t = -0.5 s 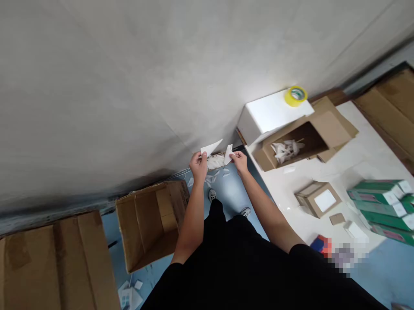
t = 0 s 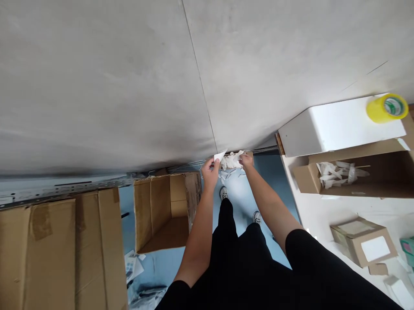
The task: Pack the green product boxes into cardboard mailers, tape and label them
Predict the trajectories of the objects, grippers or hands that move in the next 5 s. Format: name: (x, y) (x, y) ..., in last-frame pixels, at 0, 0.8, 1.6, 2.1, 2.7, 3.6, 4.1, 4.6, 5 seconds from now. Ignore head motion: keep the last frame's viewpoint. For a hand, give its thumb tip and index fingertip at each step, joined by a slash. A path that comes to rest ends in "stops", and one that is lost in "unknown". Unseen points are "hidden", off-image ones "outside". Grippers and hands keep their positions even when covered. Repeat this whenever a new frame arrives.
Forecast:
small cardboard mailer box: (364, 241) (364, 241) (364, 241) (364, 241) (364, 241) (364, 241) (362, 221) (374, 221) outside
white adhesive label: (219, 157) (304, 168) outside (392, 250) (368, 237) (369, 236) (363, 210) hidden hidden
left hand: (218, 159)/(219, 161) (299, 181)/(297, 177) outside (379, 245)/(381, 244) (356, 234)/(358, 233) (364, 245)/(366, 237) (362, 218)/(354, 208) (367, 231)/(365, 209) (398, 262)/(397, 227)
right hand: (240, 156)/(241, 156) (321, 186)/(305, 181) outside (381, 255)/(383, 259) (358, 244)/(365, 252) (355, 242)/(355, 245) (366, 236)/(362, 231) (369, 235)/(369, 228) (401, 260)/(403, 246)

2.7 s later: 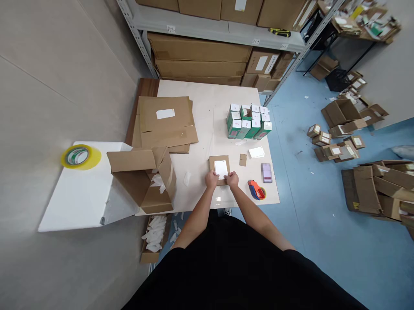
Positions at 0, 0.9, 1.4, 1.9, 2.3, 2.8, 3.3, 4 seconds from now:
small cardboard mailer box: (219, 169) (219, 169) (209, 169) (205, 168) (203, 171) (174, 248) outside outside
white adhesive label: (221, 169) (221, 167) (201, 167) hidden hidden hidden hidden hidden
left hand: (218, 176)/(216, 176) (225, 175)/(222, 167) (205, 172)/(201, 168) (208, 180)/(198, 168) (215, 190)/(196, 176) (199, 256)/(165, 268) unknown
right hand: (225, 176)/(229, 176) (225, 176)/(227, 176) (217, 174)/(217, 170) (213, 177)/(213, 169) (218, 181)/(213, 170) (197, 243)/(186, 234) outside outside

